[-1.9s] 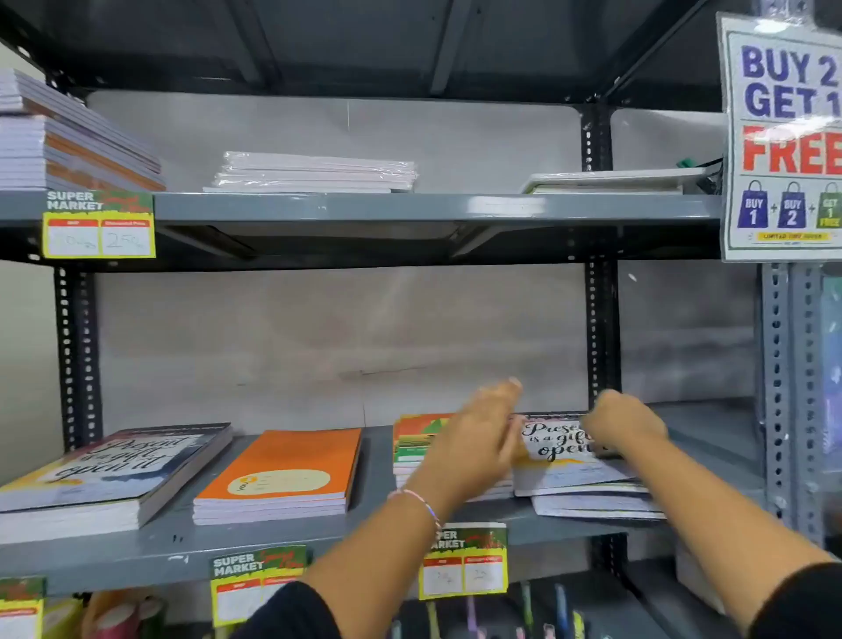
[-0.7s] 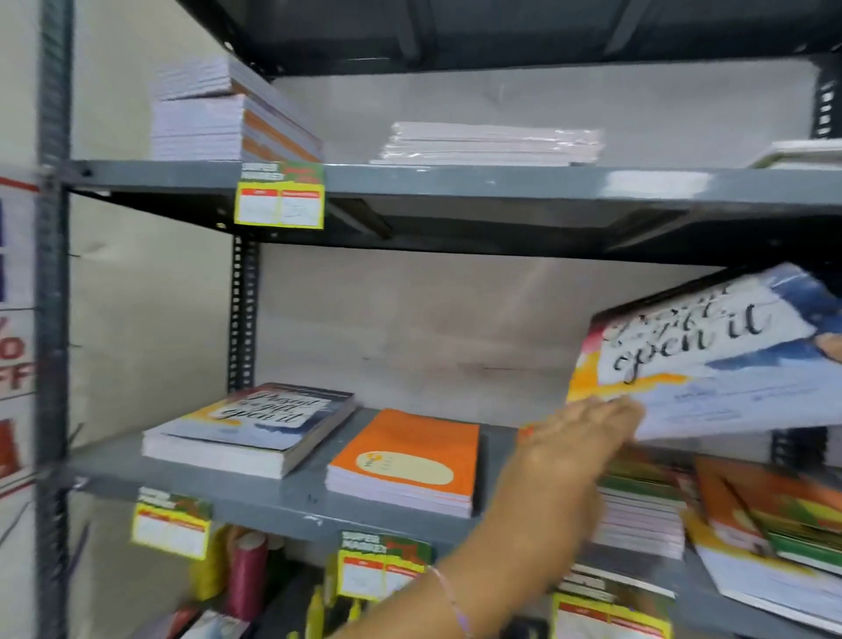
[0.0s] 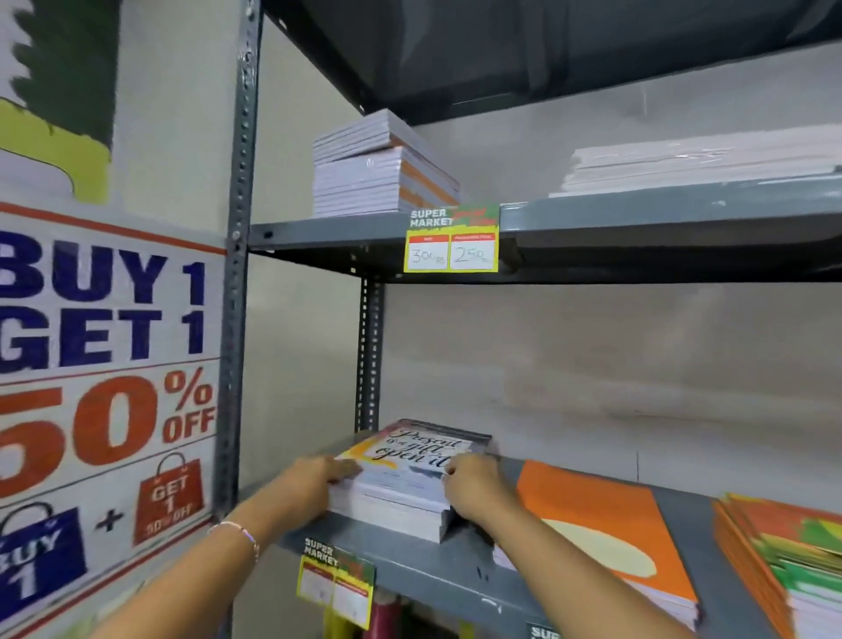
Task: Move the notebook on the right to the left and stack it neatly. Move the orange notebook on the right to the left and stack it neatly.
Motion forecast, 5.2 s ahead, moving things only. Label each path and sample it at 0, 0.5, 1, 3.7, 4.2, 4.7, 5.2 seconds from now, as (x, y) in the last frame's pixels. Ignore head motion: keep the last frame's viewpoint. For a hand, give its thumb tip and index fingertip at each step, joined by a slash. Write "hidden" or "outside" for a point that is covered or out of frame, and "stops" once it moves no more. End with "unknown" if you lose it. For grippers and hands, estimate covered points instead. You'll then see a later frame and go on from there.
orange notebook with oval label: hidden hidden hidden (703, 476) (593, 512) stops
left hand: (329, 484)/(359, 469) (536, 498)/(572, 496) outside (607, 474)/(632, 498) (550, 487)/(539, 456) outside outside
right hand: (451, 481)/(444, 481) (757, 510)/(731, 487) outside outside/(825, 540) (781, 599)/(689, 537) outside unknown

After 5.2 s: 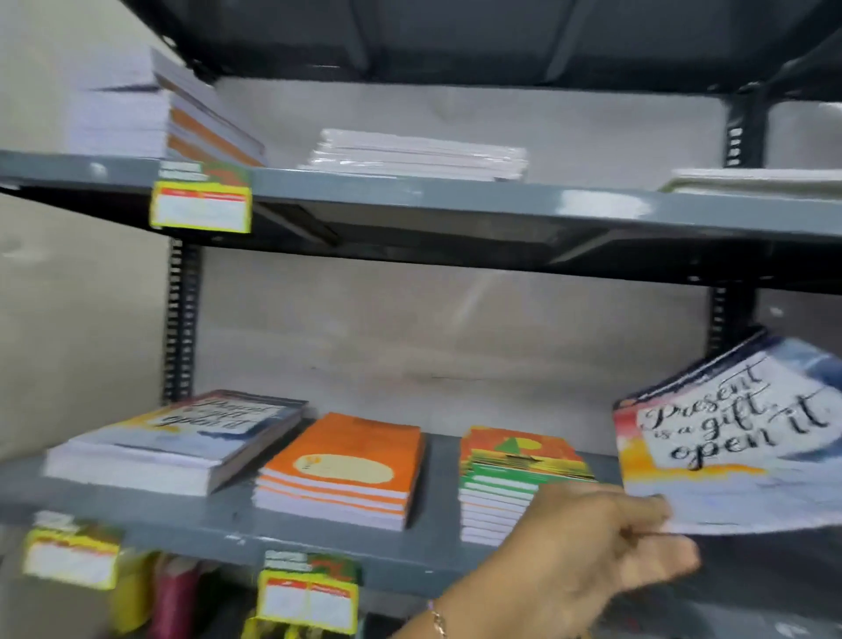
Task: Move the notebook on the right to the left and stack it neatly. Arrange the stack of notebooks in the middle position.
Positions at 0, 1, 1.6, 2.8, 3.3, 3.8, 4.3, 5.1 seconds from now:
blue and white notebook with script lettering: (737, 441) (195, 420) (187, 423) stops
left hand: (677, 517)/(671, 514) (123, 438)/(114, 427) (474, 492)/(476, 444) (465, 497)/(463, 470) (461, 488)/(462, 469) (462, 491)/(463, 463) (471, 502)/(452, 463) (477, 505)/(461, 462)

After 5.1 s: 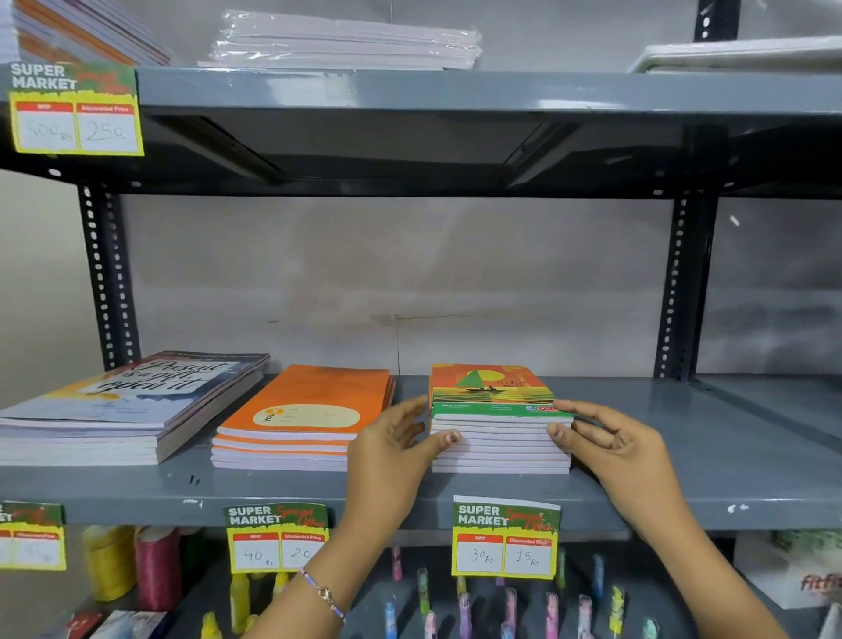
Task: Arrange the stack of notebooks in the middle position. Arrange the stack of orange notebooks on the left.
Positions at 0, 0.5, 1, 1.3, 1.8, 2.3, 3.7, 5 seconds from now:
orange and green sailboat notebook: (493, 390) (493, 389) (520, 384) stops
left hand: (454, 435)/(435, 395) (438, 418)/(444, 401) (255, 419)/(243, 384) (248, 459)/(231, 409) (238, 448)/(227, 421) (239, 444)/(232, 417) (234, 442)/(228, 420) (228, 440)/(224, 418)
right hand: (556, 438)/(554, 404) (560, 429)/(553, 406) (375, 439)/(377, 414) (337, 471)/(365, 406) (344, 463)/(353, 431) (341, 463)/(359, 421) (352, 454)/(357, 440) (348, 455)/(354, 458)

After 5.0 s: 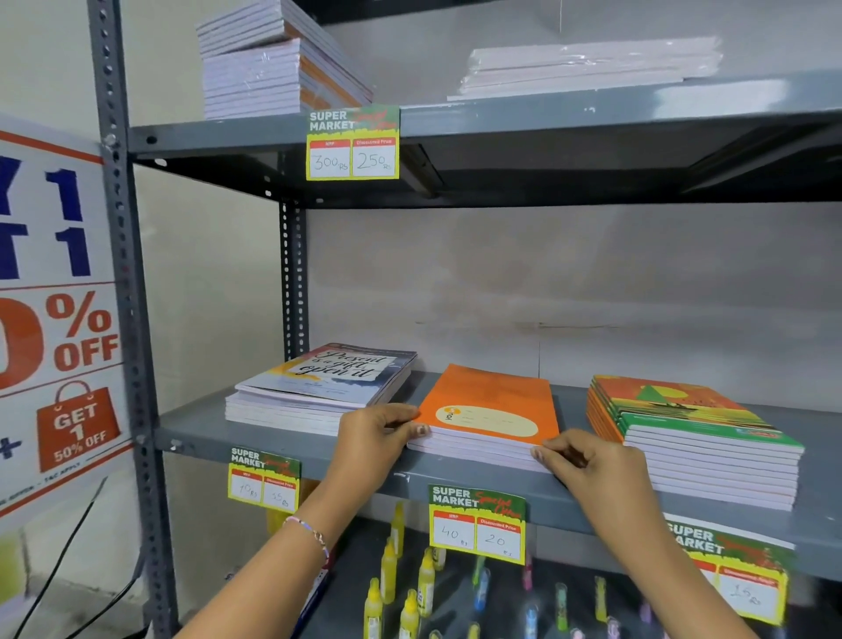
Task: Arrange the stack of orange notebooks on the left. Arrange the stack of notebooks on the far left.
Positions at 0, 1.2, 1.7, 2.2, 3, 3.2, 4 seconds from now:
blue and white notebook with script lettering: (331, 373) (321, 374) (321, 371) (317, 371) (314, 372) (314, 372) (321, 366)
left hand: (422, 426)/(414, 406) (263, 398)/(256, 382) (256, 385)/(250, 378) (250, 386)/(239, 382) (242, 391)/(242, 384) (239, 388)/(242, 385) (254, 374)/(249, 373)
right hand: (536, 454)/(542, 458) (337, 408)/(347, 390) (354, 394)/(364, 385) (349, 396)/(355, 395) (350, 402)/(358, 393) (350, 399)/(351, 399) (361, 396)/(368, 367)

